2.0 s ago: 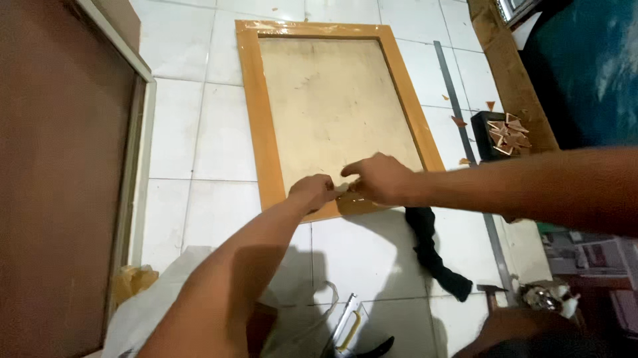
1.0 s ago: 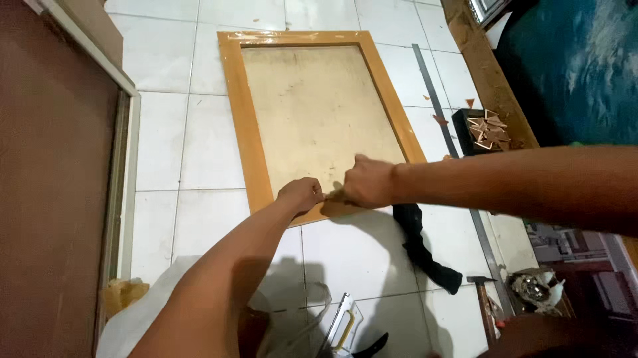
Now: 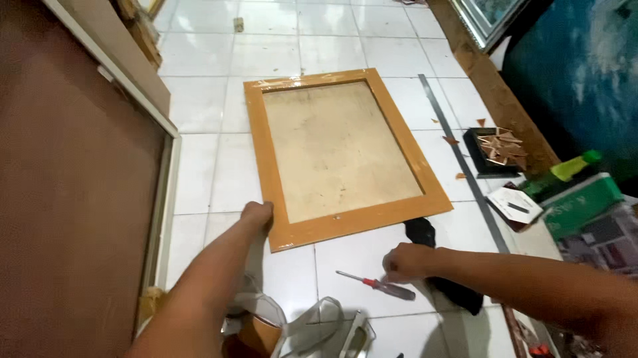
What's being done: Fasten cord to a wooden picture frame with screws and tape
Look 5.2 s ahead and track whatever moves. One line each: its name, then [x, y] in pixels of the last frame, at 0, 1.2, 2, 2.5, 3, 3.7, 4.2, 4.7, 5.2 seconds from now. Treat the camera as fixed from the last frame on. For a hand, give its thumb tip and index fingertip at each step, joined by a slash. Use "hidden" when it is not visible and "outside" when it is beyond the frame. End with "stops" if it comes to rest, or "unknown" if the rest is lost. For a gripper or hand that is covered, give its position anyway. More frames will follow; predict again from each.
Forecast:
wooden picture frame: [341, 151] [330, 137] [362, 145] [324, 161] [304, 177] [304, 164] stops
left hand: [266, 204]/[258, 211] [251, 140]/[253, 154] [268, 169]/[273, 186] [258, 221]/[271, 235] [311, 266]/[316, 273] [301, 149]/[333, 170] [303, 158]/[328, 179] [277, 223]/[275, 219] [245, 223]/[242, 216]
right hand: [380, 277]/[391, 275] [451, 146]/[440, 163] [405, 177]/[403, 182] [419, 135]/[408, 148] [388, 154]/[389, 169] [340, 203]/[332, 195] [337, 205]/[332, 198] [364, 224]/[365, 222] [338, 238]/[339, 237]

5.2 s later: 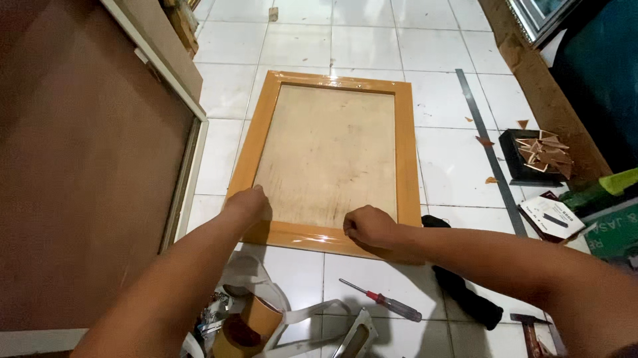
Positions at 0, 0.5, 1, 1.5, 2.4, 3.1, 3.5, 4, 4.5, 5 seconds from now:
screwdriver with red and gray handle: [382, 299] [382, 299] [399, 242] [396, 239] [393, 251] [369, 238] [368, 235] [358, 229] [354, 216] [357, 220]
left hand: [259, 209]/[258, 202] [322, 239]/[319, 240] [361, 237]/[363, 239] [347, 234]/[355, 234] [353, 236]/[364, 236] [353, 237]/[357, 231] [353, 236]/[357, 229] [351, 234]/[356, 227] [370, 271]/[370, 262] [366, 289]/[365, 258]
right hand: [349, 232]/[350, 231] [356, 263]/[362, 261] [403, 246]/[402, 241] [411, 247]/[396, 234] [393, 258]/[400, 248] [382, 240]/[365, 234] [377, 240]/[362, 236] [364, 230]/[357, 234] [340, 208]/[363, 205] [350, 222]/[368, 211]

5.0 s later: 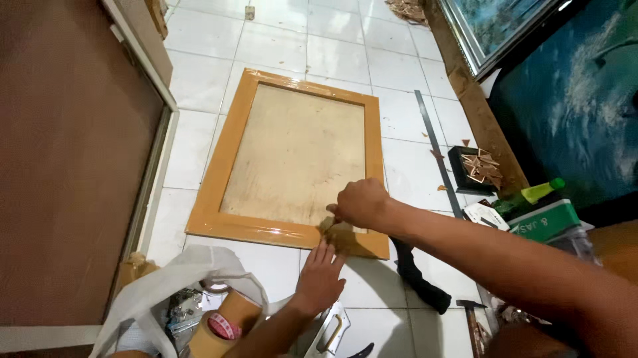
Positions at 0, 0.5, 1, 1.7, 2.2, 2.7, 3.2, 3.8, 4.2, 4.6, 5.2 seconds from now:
right hand: [335, 217]/[351, 208] [337, 215]/[345, 206] [351, 220]/[329, 218] [347, 213]/[351, 209] [352, 218]/[336, 209] [352, 215]/[339, 223] [343, 217]/[348, 217] [338, 218]/[343, 211] [332, 210]/[343, 212] [333, 216]/[345, 217] [339, 214]/[341, 213]

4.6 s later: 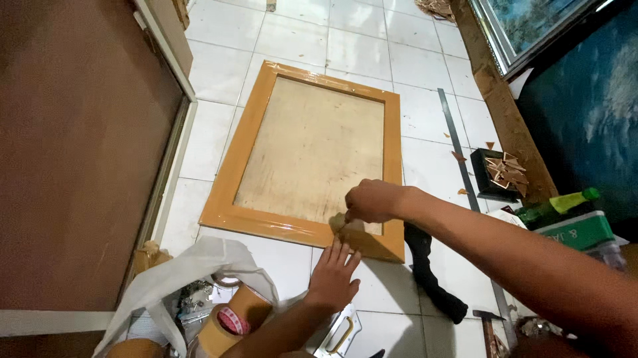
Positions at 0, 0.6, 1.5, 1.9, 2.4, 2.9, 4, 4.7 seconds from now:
left hand: [360, 280]/[359, 252] [361, 280]/[359, 255] [362, 281]/[361, 254] [360, 283]/[358, 255] [364, 280]/[361, 255] [347, 259]/[341, 242] [343, 233]/[336, 229] [343, 232]/[334, 227]
right hand: [350, 216]/[362, 217] [357, 214]/[358, 213] [347, 213]/[356, 213] [355, 213]/[358, 218] [354, 216]/[352, 217] [363, 215]/[354, 218] [356, 212]/[354, 210] [372, 217]/[369, 210]

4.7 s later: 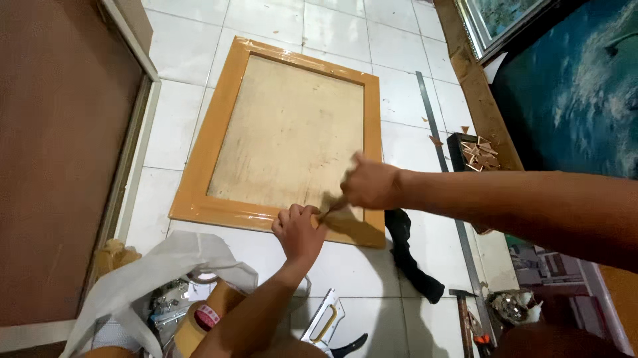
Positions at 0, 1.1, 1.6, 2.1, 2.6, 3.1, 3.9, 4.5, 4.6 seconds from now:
screwdriver with red and gray handle: [340, 203] [336, 204] [337, 204] [335, 203] [341, 203] [335, 204] [337, 204] [361, 247] [352, 270]
left hand: [324, 219]/[315, 215] [324, 218]/[314, 218] [322, 221]/[315, 217] [323, 221]/[316, 216] [322, 221]/[315, 217] [323, 222]/[315, 216] [321, 224]/[313, 218] [327, 257]/[316, 227] [327, 276]/[317, 254]
right hand: [354, 205]/[350, 197] [328, 203]/[338, 202] [333, 198]/[333, 196] [330, 195]/[335, 191] [339, 192]/[339, 199] [332, 198]/[334, 199] [350, 198]/[342, 203] [385, 245]/[389, 249] [364, 271]/[371, 268]

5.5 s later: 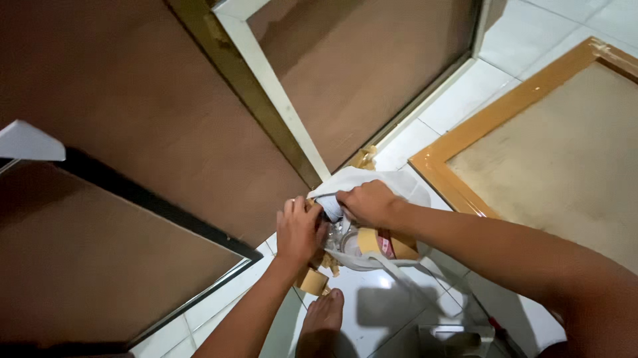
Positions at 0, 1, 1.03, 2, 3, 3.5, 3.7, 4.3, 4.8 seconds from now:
thin white cord: [341, 211] [438, 136] [472, 110] outside [580, 228] [589, 211] [637, 195] [543, 253] [561, 274]
left hand: [324, 226]/[317, 215] [442, 102]/[453, 141] [469, 91]/[477, 131] unknown
right hand: [346, 209]/[347, 202] [488, 53]/[480, 40] [529, 34]/[521, 17] unknown

